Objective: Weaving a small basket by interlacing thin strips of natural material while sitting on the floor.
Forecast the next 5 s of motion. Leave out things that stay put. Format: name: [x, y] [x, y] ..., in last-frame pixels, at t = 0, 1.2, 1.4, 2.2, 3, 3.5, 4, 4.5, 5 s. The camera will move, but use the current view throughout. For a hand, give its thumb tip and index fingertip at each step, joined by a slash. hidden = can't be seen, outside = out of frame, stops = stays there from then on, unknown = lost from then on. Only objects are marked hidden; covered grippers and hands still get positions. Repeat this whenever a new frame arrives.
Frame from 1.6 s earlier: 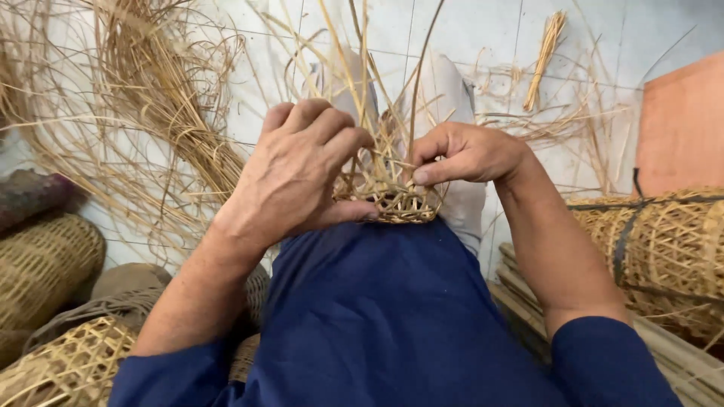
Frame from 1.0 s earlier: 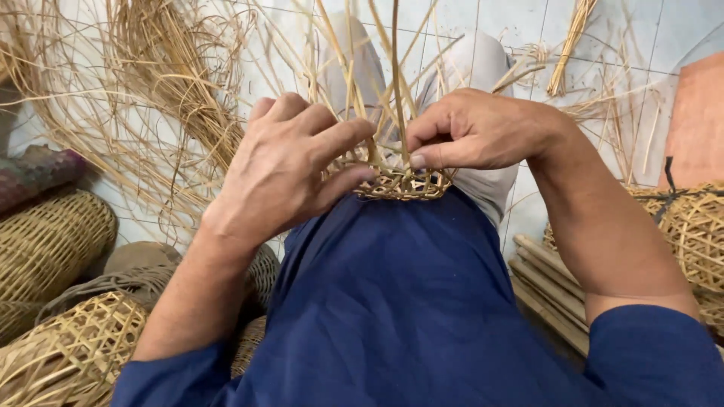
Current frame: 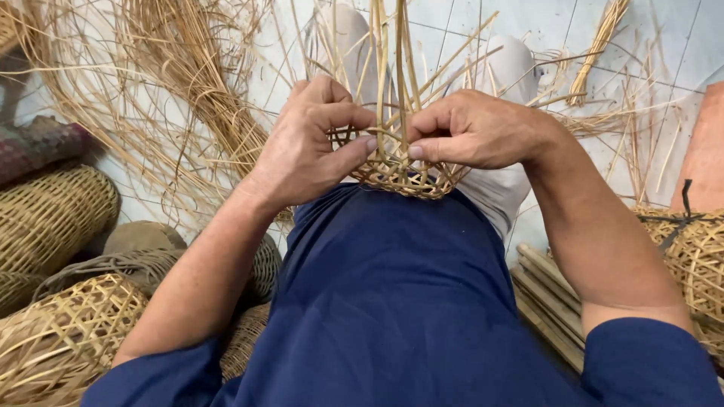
left hand: [374, 143]/[375, 124] [380, 167]/[381, 125] [390, 172]/[390, 138] [385, 164]/[376, 152] [378, 155]/[365, 135] [392, 162]/[367, 122] [395, 167]/[370, 154] [378, 176]/[376, 156] [381, 175]/[368, 158]
right hand: [410, 154]/[425, 166] [404, 166]/[430, 172] [403, 168]/[428, 175] [407, 157]/[420, 167] [396, 153]/[409, 140] [410, 153]/[409, 139] [392, 172]/[397, 168] stops

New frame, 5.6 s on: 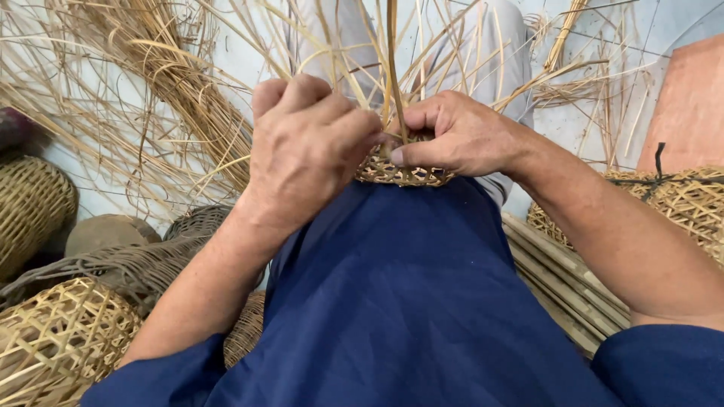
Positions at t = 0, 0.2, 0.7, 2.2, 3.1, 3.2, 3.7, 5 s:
left hand: [380, 131]/[362, 134] [383, 155]/[359, 154] [370, 127]/[363, 135] [381, 169]/[378, 151] [385, 148]/[379, 139] [385, 148]/[379, 138] [388, 145]/[383, 134] [383, 150]/[379, 136]
right hand: [392, 162]/[401, 161] [389, 170]/[396, 171] [388, 164]/[401, 165] [387, 167]/[412, 166] [403, 91]/[405, 101] [389, 86]/[396, 94] [388, 124]/[415, 114] [403, 102]/[407, 124]

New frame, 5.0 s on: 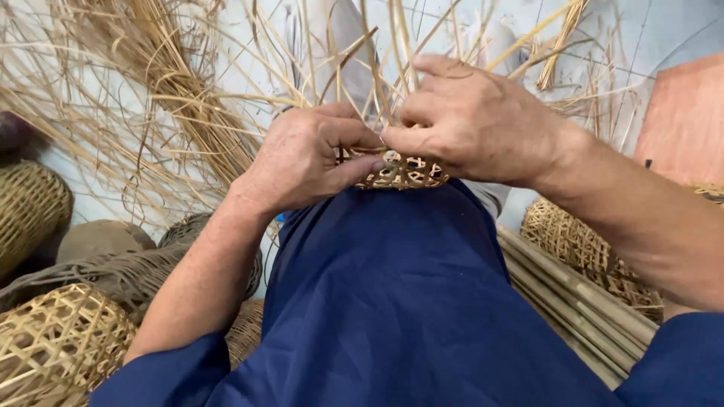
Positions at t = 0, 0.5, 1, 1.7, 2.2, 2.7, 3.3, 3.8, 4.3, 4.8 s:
small unfinished woven basket with loose strips: [391, 162] [389, 165] [388, 157] [392, 158] [390, 156] [393, 161] [404, 149] [402, 156] [404, 149] [406, 155]
left hand: [382, 161]/[378, 147] [379, 164]/[376, 150] [371, 157]/[367, 139] [378, 157]/[374, 138] [371, 156]/[367, 136] [378, 156]/[375, 140] [389, 140]/[389, 115] [404, 154]/[404, 135] [404, 157]/[400, 98] [391, 157]/[425, 100]
right hand: [402, 116]/[406, 137] [395, 139]/[397, 147] [438, 128]/[439, 117] [419, 161]/[409, 116] [410, 163]/[412, 107] [416, 164]/[419, 144] [437, 155]/[415, 125] [444, 140]/[454, 122] [414, 141]/[428, 122] [416, 148]/[412, 157]

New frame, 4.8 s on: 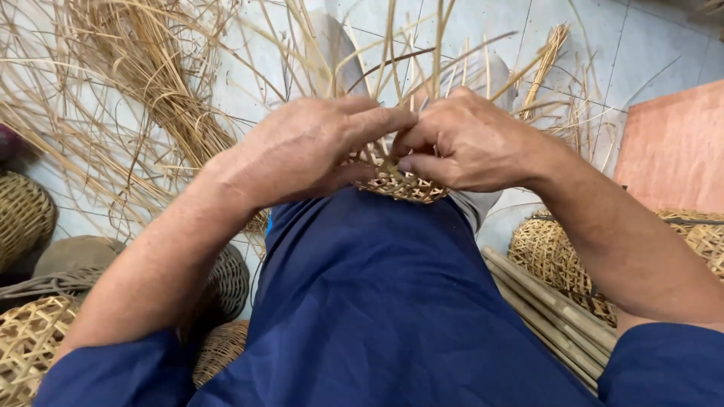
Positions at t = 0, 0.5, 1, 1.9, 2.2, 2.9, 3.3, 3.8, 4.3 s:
small unfinished woven basket with loose strips: [394, 170] [399, 164] [413, 169] [402, 171] [400, 166] [408, 173] [405, 173] [395, 169] [404, 163]
left hand: [379, 170]/[411, 118] [383, 199]/[385, 177] [392, 147]/[401, 118] [388, 111]/[366, 105] [393, 44]/[367, 59] [424, 106]/outside [393, 135]/[409, 120] [380, 47]/[356, 41] [99, 50]/outside
right hand: [403, 164]/[400, 172] [422, 159]/[414, 168] [421, 151]/[414, 167] [399, 156]/[397, 165] [401, 158]/[395, 169] [397, 164]/[398, 175] [403, 159]/[400, 170] [400, 163]/[399, 172] [414, 152]/[415, 163]

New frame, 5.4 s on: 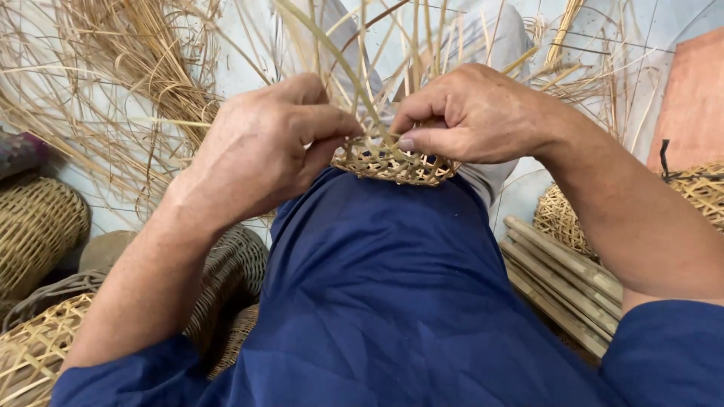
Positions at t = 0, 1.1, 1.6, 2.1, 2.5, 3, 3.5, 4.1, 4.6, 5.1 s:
small unfinished woven basket with loose strips: [391, 153] [398, 148] [405, 149] [406, 142] [401, 135] [407, 127] [402, 127] [400, 124] [409, 126] [419, 144]
left hand: [348, 137]/[358, 133] [364, 131]/[360, 102] [377, 153]/[379, 112] [373, 125]/[379, 110] [358, 115]/[362, 106] [361, 155]/[365, 130] [341, 167]/[333, 174] [368, 140]/[354, 93] [394, 118]/[385, 80] [416, 147]/[416, 104]
right hand: [405, 143]/[400, 147] [427, 129]/[408, 128] [434, 133]/[415, 132] [436, 126]/[417, 116] [479, 166]/[477, 152] [484, 139]/[465, 107] [478, 101]/[464, 75] [451, 125]/[430, 143] [454, 174]/[458, 182] [446, 133]/[450, 85]

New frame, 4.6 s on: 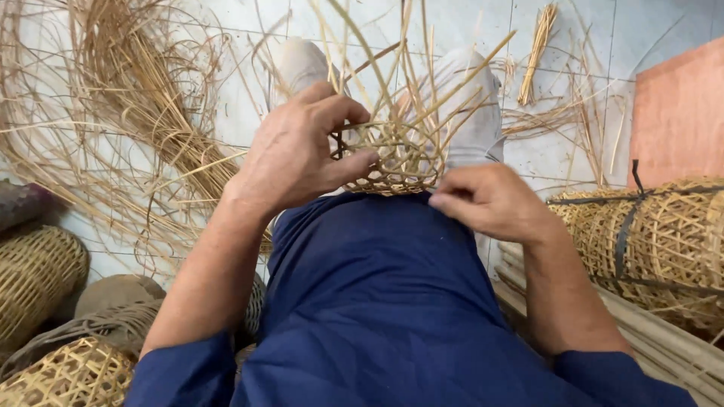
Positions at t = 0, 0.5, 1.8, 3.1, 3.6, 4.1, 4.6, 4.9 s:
small unfinished woven basket with loose strips: [387, 161] [397, 175] [392, 177] [396, 183] [400, 181] [403, 179] [408, 183] [396, 182]
left hand: [373, 154]/[363, 123] [394, 178]/[391, 141] [382, 186]/[381, 147] [326, 181]/[327, 161] unknown
right hand: [433, 201]/[439, 208] [421, 164]/[420, 124] [403, 181]/[406, 158] [410, 179]/[426, 187] [429, 175]/[441, 182] [431, 170]/[428, 172] [416, 177]/[430, 184] [406, 181]/[413, 184]

